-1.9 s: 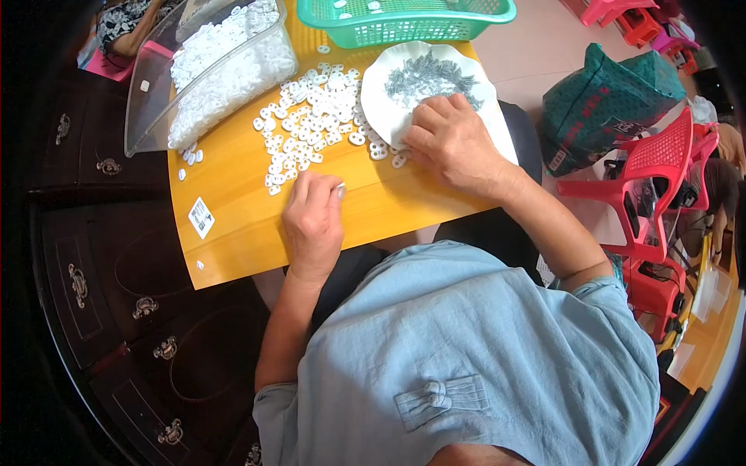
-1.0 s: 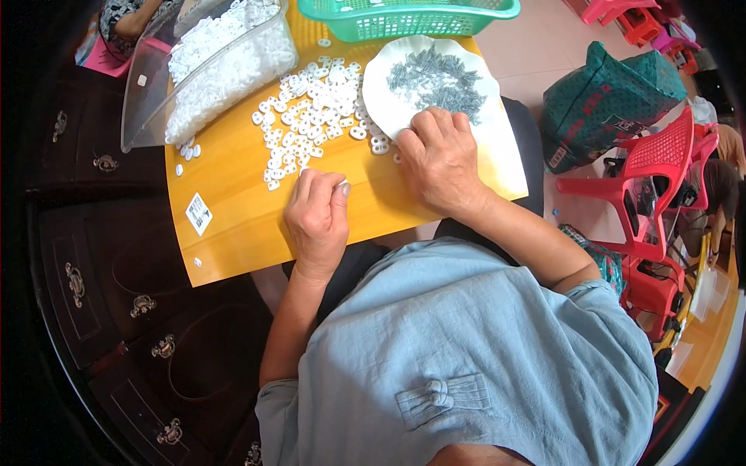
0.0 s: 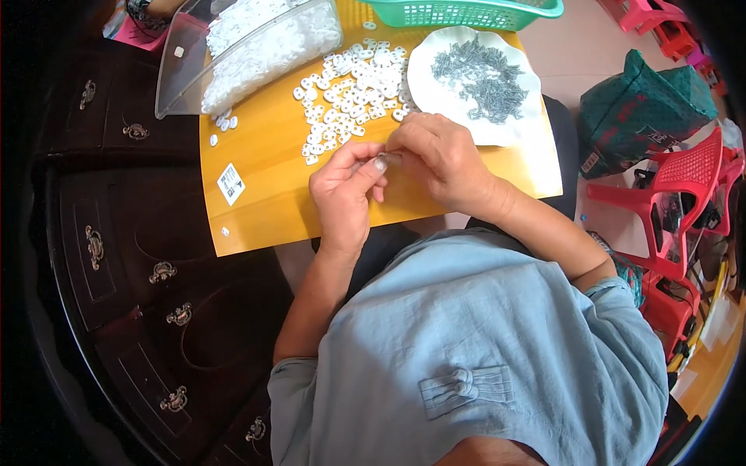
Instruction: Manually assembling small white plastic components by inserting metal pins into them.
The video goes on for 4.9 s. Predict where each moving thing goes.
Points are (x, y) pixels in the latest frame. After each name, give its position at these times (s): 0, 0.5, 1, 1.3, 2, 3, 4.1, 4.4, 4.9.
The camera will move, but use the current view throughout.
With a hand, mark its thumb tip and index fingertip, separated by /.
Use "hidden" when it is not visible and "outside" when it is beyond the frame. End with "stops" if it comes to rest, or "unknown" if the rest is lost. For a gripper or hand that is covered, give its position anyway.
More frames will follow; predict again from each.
small metal pin: (390, 153) (384, 147) (378, 142) (382, 144) hidden (383, 153) (380, 154) hidden hidden
left hand: (380, 159)/(383, 147) (365, 153)/(364, 143) (364, 150)/(360, 144) (365, 150)/(362, 144) (374, 147)/(380, 145) (368, 156)/(369, 145) (370, 160)/(371, 158) stops
right hand: (403, 158)/(398, 149) (381, 157)/(385, 158) (391, 144)/(387, 140) (390, 140)/(386, 138) (387, 137)/(385, 136) (391, 149)/(390, 149) (388, 154)/(386, 157) (391, 148)/(386, 153) (391, 146)/(388, 151)

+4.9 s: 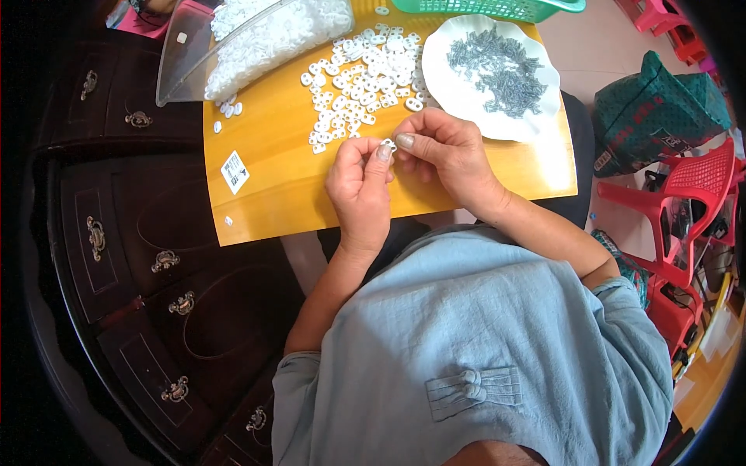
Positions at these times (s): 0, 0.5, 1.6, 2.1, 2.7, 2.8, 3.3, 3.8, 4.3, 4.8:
small white plastic insert: (388, 144) (385, 146) (387, 148) (316, 161) (289, 148) (294, 130) (318, 132) (347, 135) (380, 140) (391, 145)
white oval plastic shell: hidden hidden hidden hidden (335, 148) (345, 155) (353, 163) (362, 173) (405, 128) (406, 133)
left hand: (385, 148)/(384, 152) (384, 150)/(385, 156) (386, 152)/(386, 157) (314, 164)/(314, 164) (285, 151)/(291, 152) (286, 135)/(293, 135) (303, 113)/(312, 109) (324, 118)/(331, 115) (366, 141)/(369, 139) (378, 145)/(383, 145)
right hand: (403, 136)/(400, 141) (397, 143)/(396, 149) (401, 144)/(405, 148) (354, 136)/(354, 129) (349, 149)/(342, 142) (360, 153)/(351, 148) (359, 176)/(344, 165) (365, 181)/(362, 171) (413, 127)/(407, 122) (415, 134)/(409, 126)

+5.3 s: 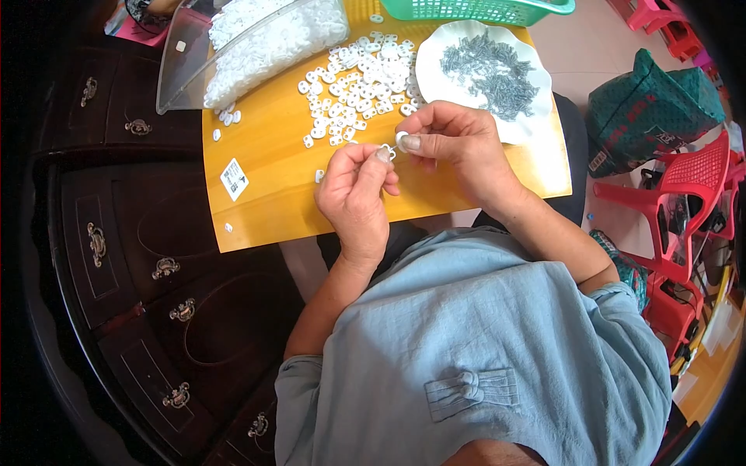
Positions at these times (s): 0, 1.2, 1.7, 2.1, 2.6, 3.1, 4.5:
small white plastic insert: (388, 151) (402, 171) (400, 173) (409, 185) (406, 189) (487, 32) hidden
white oval plastic shell: (401, 140) (399, 162) (403, 164) (406, 176) (403, 183) (487, 30) hidden
left hand: (378, 152)/(381, 153) (399, 176)/(396, 151) (405, 180)/(401, 155) (417, 192)/(408, 165) (420, 193)/(401, 174) (364, 176)/(342, 160) (370, 158)/(367, 151)
right hand: (409, 141)/(405, 135) (409, 155)/(410, 165) (418, 160)/(412, 166) (418, 166)/(417, 179) (417, 171)/(415, 185) (444, 41)/(444, 34) outside

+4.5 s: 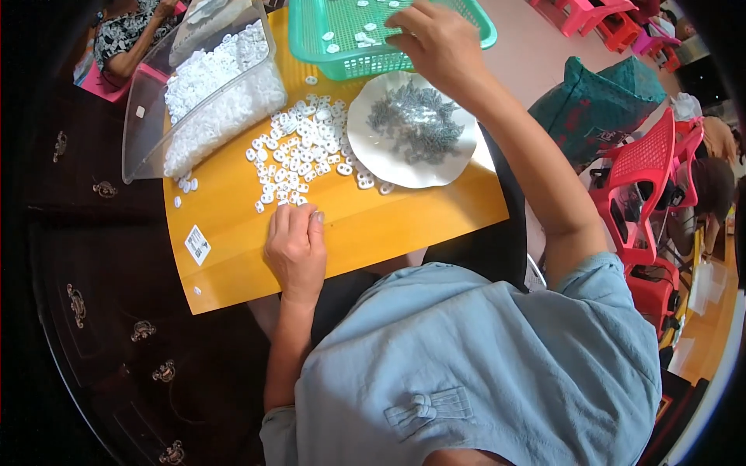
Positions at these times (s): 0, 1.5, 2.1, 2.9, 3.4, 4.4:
small metal pin: hidden (400, 142) (402, 140) (398, 139) (396, 138) (391, 219)
left hand: (316, 216)/(313, 210) (395, 157)/(395, 146) (403, 150)/(400, 141) (391, 144)/(389, 146) (389, 143)/(393, 143) (380, 223)/(382, 228)
right hand: (399, 42)/(401, 35) (411, 133)/(412, 145) (411, 125)/(413, 144) (411, 126)/(412, 132) (404, 141)/(404, 139) (417, 155)/(411, 147)

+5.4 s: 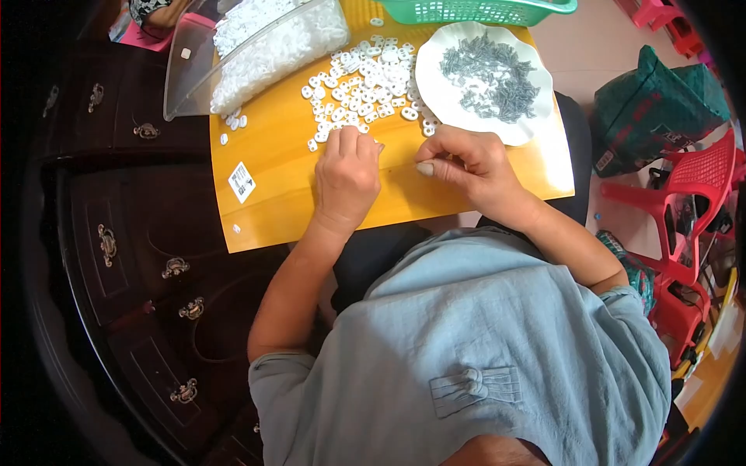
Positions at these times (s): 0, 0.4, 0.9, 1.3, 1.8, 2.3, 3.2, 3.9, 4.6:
small metal pin: hidden hidden hidden hidden (386, 147) (385, 151) hidden (386, 165) hidden
small white plastic insert: hidden hidden (371, 139) (371, 150) (379, 152) (377, 156) (386, 168) stops
left hand: (378, 149)/(369, 151) (368, 142)/(364, 144) (361, 135)/(369, 135) (366, 151)/(370, 149) (375, 157)/(376, 150) (374, 159)/(373, 154) (379, 170)/(379, 167) stops
right hand: (425, 166)/(428, 160) (422, 159)/(423, 157) (378, 128)/(381, 128) (391, 140)/(391, 144) (393, 149)/(399, 150) (393, 154)/(399, 149) (395, 158)/(397, 155) (397, 165)/(397, 160) (397, 169)/(393, 161)

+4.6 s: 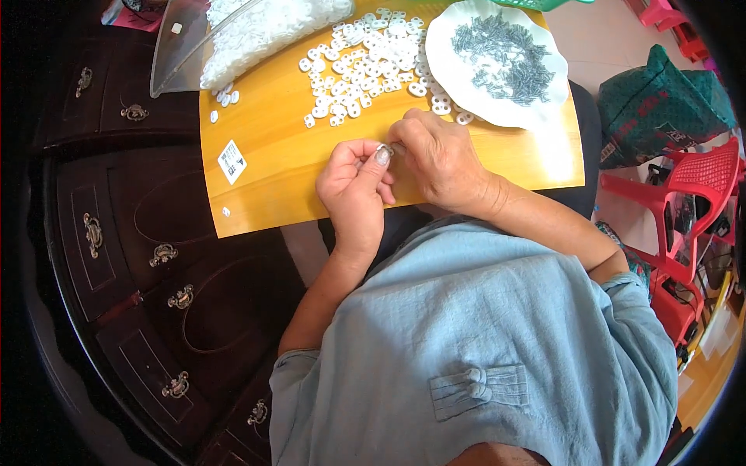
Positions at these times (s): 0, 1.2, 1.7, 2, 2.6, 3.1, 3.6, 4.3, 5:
small metal pin: hidden (388, 145) (392, 142) (392, 143) (372, 145) (356, 147) (357, 146) hidden hidden
small white plastic insert: (385, 149) (381, 150) (385, 146) (386, 148) (389, 147) (351, 155) (352, 154) (328, 101) (346, 105)
left hand: (382, 150)/(382, 149) (381, 151)/(381, 152) (381, 148)/(382, 148) (384, 149)/(384, 152) (387, 150)/(387, 154) (345, 156)/(351, 157) (347, 157)/(354, 155) (319, 109)/(333, 103) (335, 108)/(350, 103)
right hand: (402, 147)/(399, 138) (403, 147)/(398, 139) (397, 155)/(403, 141) (403, 143)/(401, 138) (403, 146)/(399, 140) (375, 114)/(362, 100) (374, 105)/(374, 100) (363, 160)/(354, 150) (371, 164)/(373, 157)

